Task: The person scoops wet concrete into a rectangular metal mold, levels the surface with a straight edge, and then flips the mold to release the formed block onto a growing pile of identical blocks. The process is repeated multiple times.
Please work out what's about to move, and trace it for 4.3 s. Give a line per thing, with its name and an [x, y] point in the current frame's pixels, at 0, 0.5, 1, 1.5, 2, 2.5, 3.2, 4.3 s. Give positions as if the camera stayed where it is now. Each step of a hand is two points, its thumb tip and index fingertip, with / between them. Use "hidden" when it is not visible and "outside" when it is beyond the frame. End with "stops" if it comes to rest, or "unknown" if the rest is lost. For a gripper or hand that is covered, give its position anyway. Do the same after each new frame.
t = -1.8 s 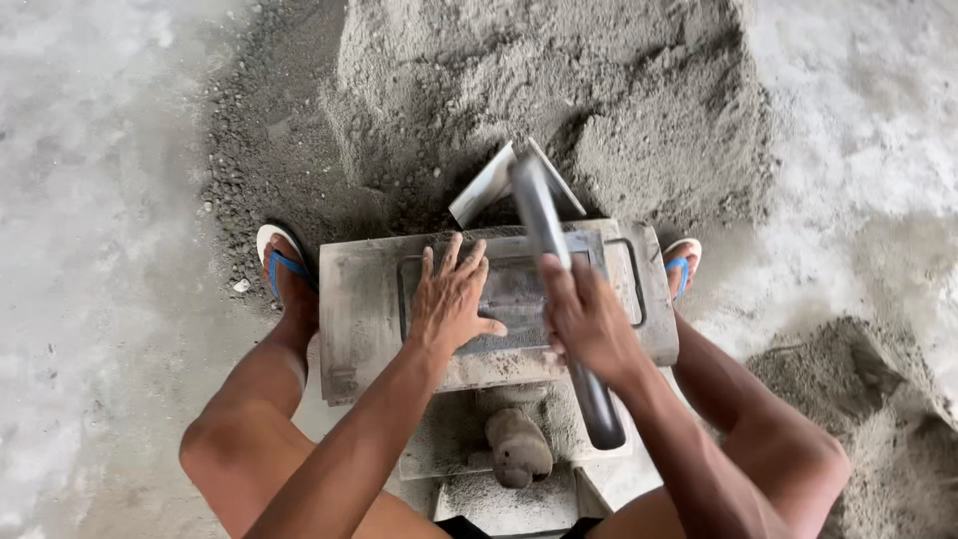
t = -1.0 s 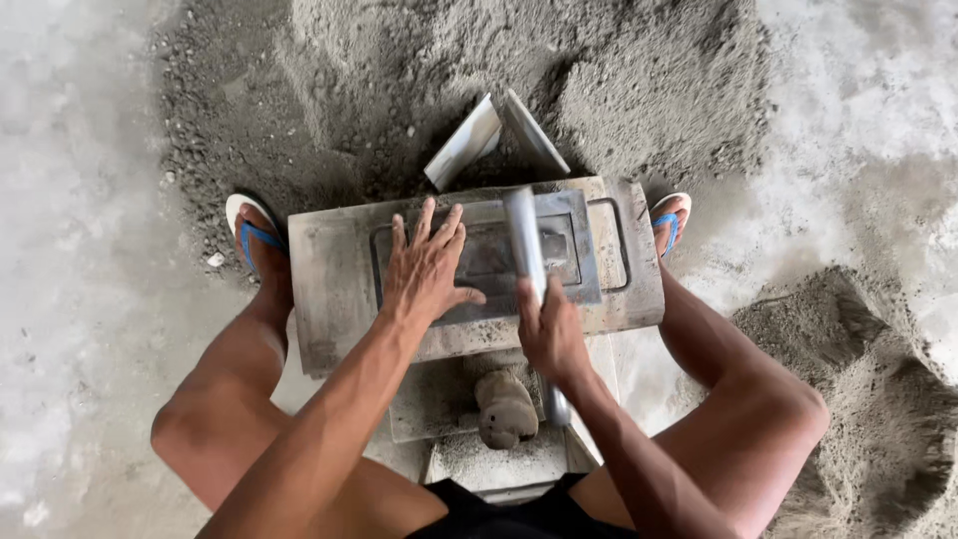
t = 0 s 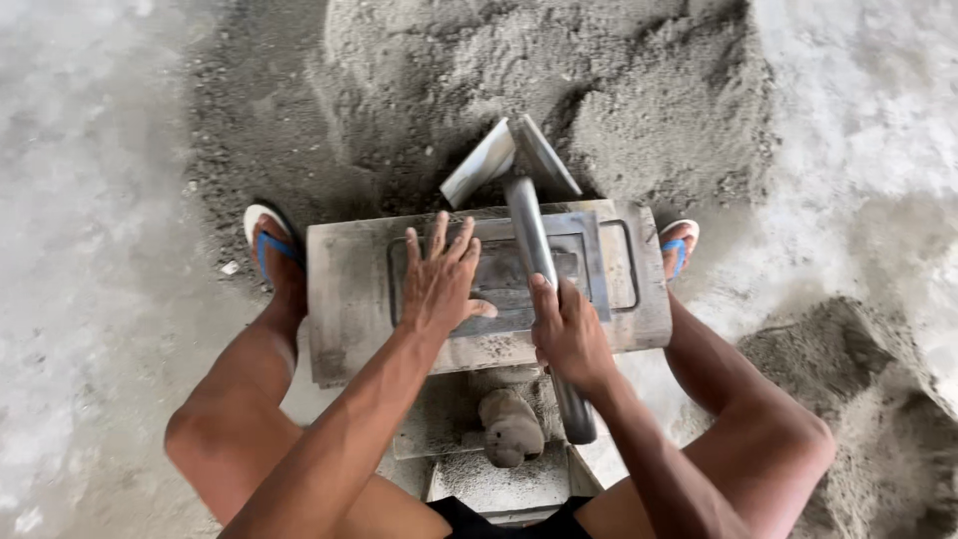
steel pipe: [548, 307] [550, 338] [665, 280] [632, 221] [639, 270] stops
rectangular metal mold with handles: [512, 275] [512, 275] [522, 253] [522, 275] [550, 446] [516, 405] [486, 401] [486, 401]
metal mold lid plate: [506, 274] [511, 279] [521, 273] [521, 278] [547, 456] [548, 493] [555, 444] [342, 273]
left hand: [496, 319]/[477, 249] [503, 320]/[478, 250] [413, 229]/[407, 240] [415, 230]/[409, 248] [436, 386]/[434, 414] [430, 398]/[430, 403] [596, 500]/[568, 440] [374, 284]/[336, 289]
right hand: [542, 282]/[541, 316] [540, 312]/[542, 345] [645, 261]/[667, 281] [626, 231]/[619, 235] [678, 385]/[657, 392] [601, 386]/[602, 389] [641, 477]/[645, 437] [368, 264]/[348, 243]

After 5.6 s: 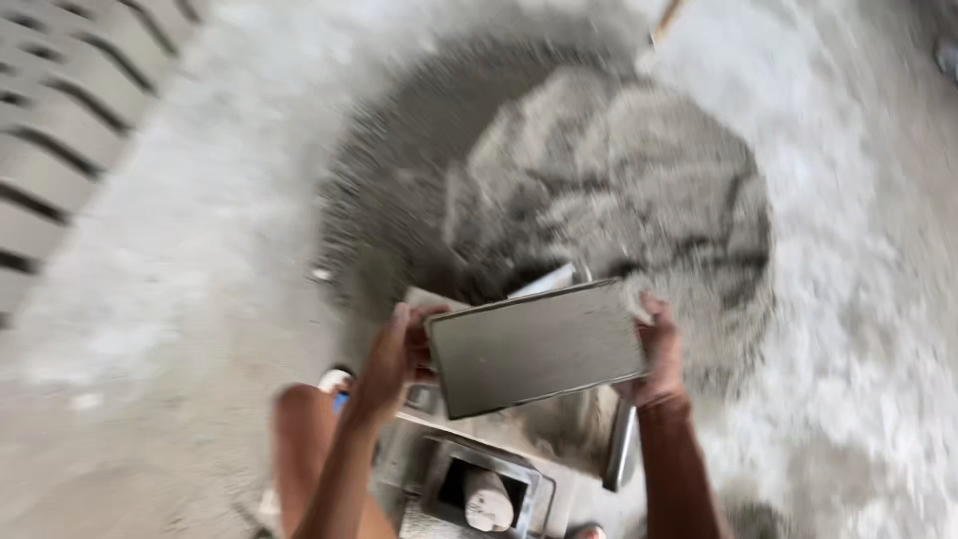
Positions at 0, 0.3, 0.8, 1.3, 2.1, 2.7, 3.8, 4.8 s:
gray concrete block: [536, 347] [543, 465] outside hidden hidden hidden hidden hidden
black base plate: hidden hidden hidden hidden hidden hidden outside [633, 448]
left hand: [406, 322]/[450, 326] [406, 498]/[457, 509] outside unknown
right hand: [640, 314]/[592, 314] [634, 474]/[546, 447] outside unknown

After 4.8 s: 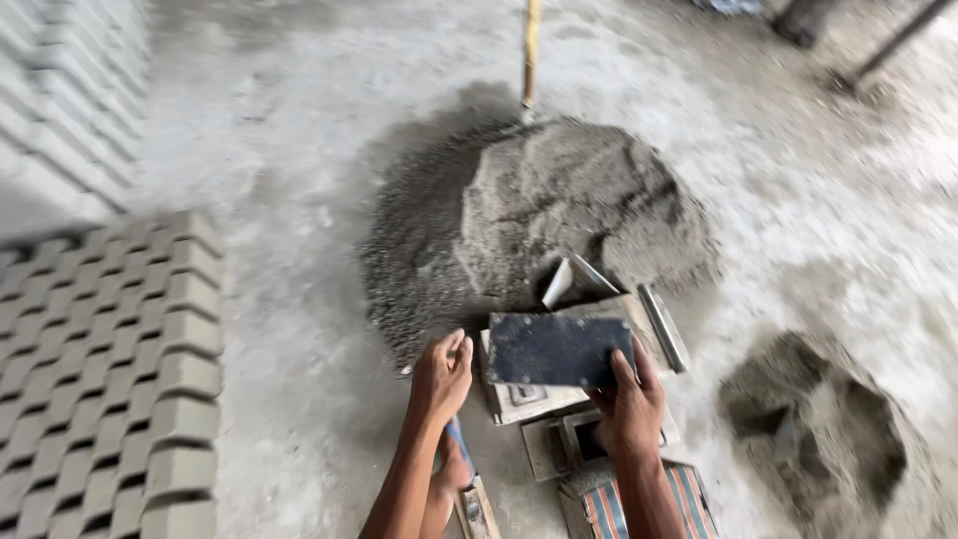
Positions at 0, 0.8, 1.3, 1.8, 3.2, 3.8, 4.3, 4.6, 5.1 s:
rectangular metal mold with handles: [590, 440] [590, 440] [590, 440] [590, 440] [621, 376] [599, 335] stops
black base plate: [558, 350] [630, 329] [594, 348] [593, 349] [593, 349] hidden hidden hidden hidden
pale flat scraper: [557, 283] [557, 283] [557, 283] [557, 283] [557, 283] [557, 283] [524, 243] [450, 206] [505, 232]
gray flat scraper: [596, 277] [596, 277] [596, 277] [596, 277] [596, 277] [596, 277] [600, 223] [574, 176] [556, 220]
left hand: [470, 350]/[467, 341] [602, 292]/[589, 299] [591, 340]/[564, 334] [593, 352]/[567, 344] [557, 367]/[556, 366] [545, 291]/[531, 284] [518, 243]/[516, 242] [458, 203]/[454, 212] [511, 248]/[511, 248]
right hand: [619, 364]/[634, 347] [680, 317]/[683, 307] [626, 326]/[624, 316] [642, 342]/[642, 333] [675, 343]/[666, 350] [638, 286]/[634, 283] [612, 216]/[607, 229] [579, 181]/[583, 183] [558, 234]/[560, 231]

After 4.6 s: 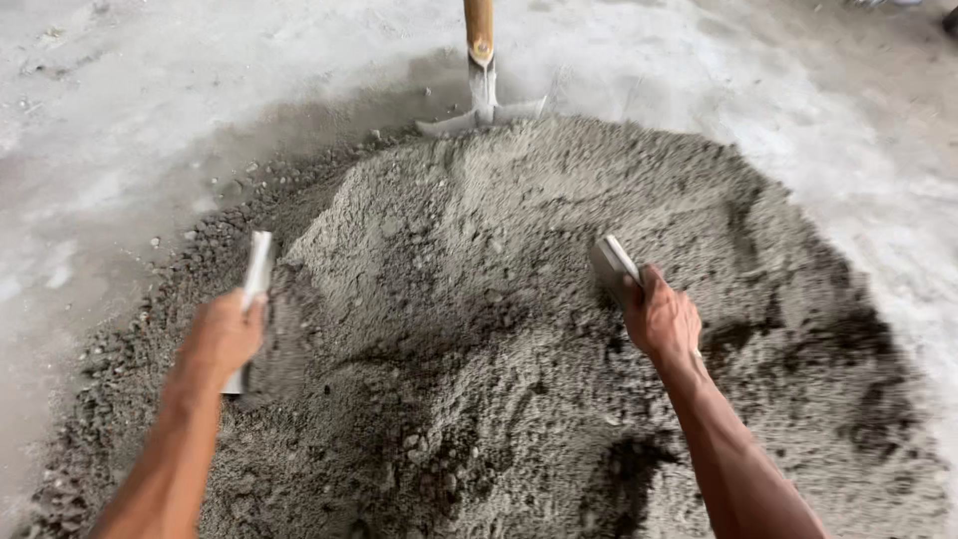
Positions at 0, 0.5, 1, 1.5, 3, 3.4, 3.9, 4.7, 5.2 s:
pale flat scraper: [250, 307] [405, 390] outside outside outside outside outside outside outside
gray flat scraper: [617, 269] [552, 364] [601, 518] [598, 526] outside outside outside outside outside
left hand: [258, 313]/[251, 330] [399, 464]/[405, 454] outside outside outside outside outside outside outside
right hand: [631, 297]/[640, 301] [548, 423]/[555, 411] outside outside outside outside outside outside unknown

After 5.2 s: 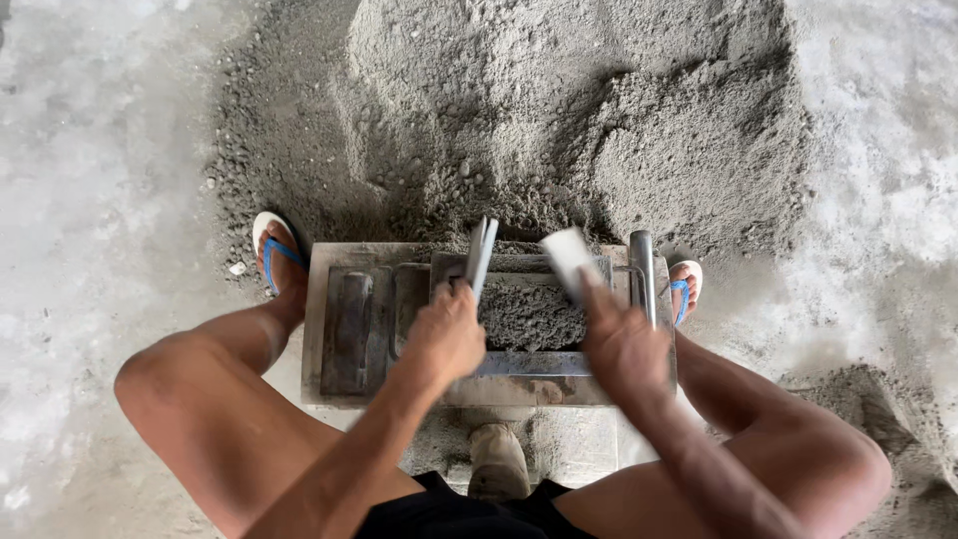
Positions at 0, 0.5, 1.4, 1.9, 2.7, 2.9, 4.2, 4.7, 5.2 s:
pale flat scraper: [479, 266] [539, 268] [420, 180] [373, 224] [477, 248] [486, 269] [460, 167] [401, 223] [474, 248]
gray flat scraper: [575, 269] [541, 330] [518, 226] [528, 221] [555, 254] [555, 278] [552, 225] [518, 227] [535, 265]
left hand: [474, 336]/[462, 305] [488, 283]/[505, 271] [404, 183]/[407, 194] [376, 226]/[363, 256] [454, 311]/[453, 282] [478, 337]/[468, 307] [446, 179]/[448, 191] [405, 225]/[401, 242] [457, 315]/[450, 278]
right hand: [619, 330]/[588, 277] [589, 343]/[580, 338] [532, 207]/[523, 208] [535, 208]/[520, 205] [605, 298]/[569, 267] [606, 347]/[577, 281] [564, 214]/[562, 211] [534, 216]/[522, 213] [592, 287]/[560, 279]

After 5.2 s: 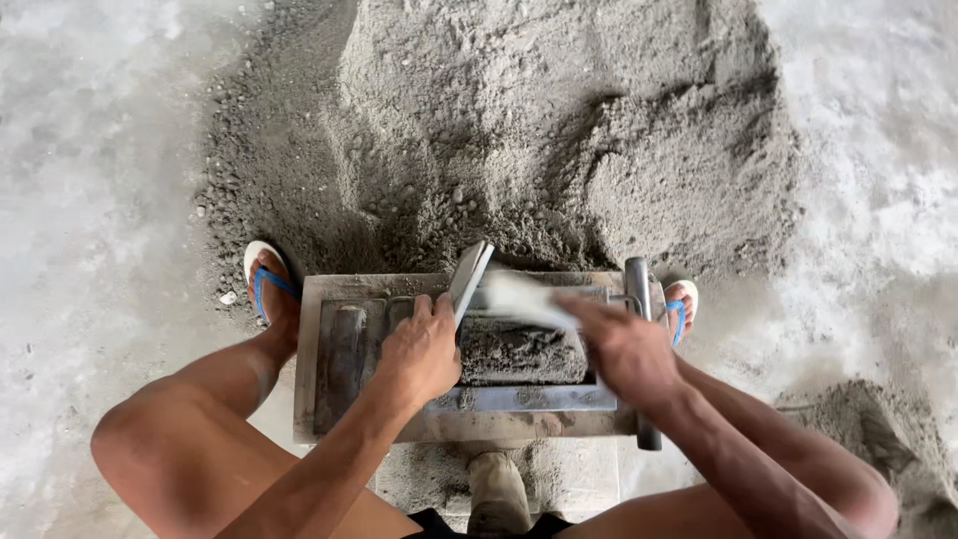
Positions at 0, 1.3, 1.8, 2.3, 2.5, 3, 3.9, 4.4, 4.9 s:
steel pipe: [642, 353] [642, 353] [642, 353] [642, 353] [642, 353] [642, 353] [642, 353] [654, 352] [718, 338]
pale flat scraper: [469, 284] [396, 256] [492, 221] stops
gray flat scraper: [531, 302] [645, 265] [572, 209] stops
wooden tamping block: [272, 516] [272, 516] [272, 516] [272, 516] [272, 516] [272, 516] [186, 349] [549, 342] [533, 339]
left hand: [452, 356]/[444, 316] [393, 273]/[380, 261] [539, 227]/[531, 238] [549, 323]/[566, 287] [467, 315]/[490, 285] [170, 413]/[168, 394] [183, 373]/[164, 331] [616, 378]/[582, 326] [607, 379]/[581, 323]
right hand: [590, 329]/[557, 319] [634, 296]/[641, 313] [579, 258]/[570, 244] [568, 341]/[560, 308] [539, 341]/[532, 315] [150, 402]/[167, 397] [465, 301]/[455, 291] [639, 333]/[661, 333] [721, 318]/[706, 329]

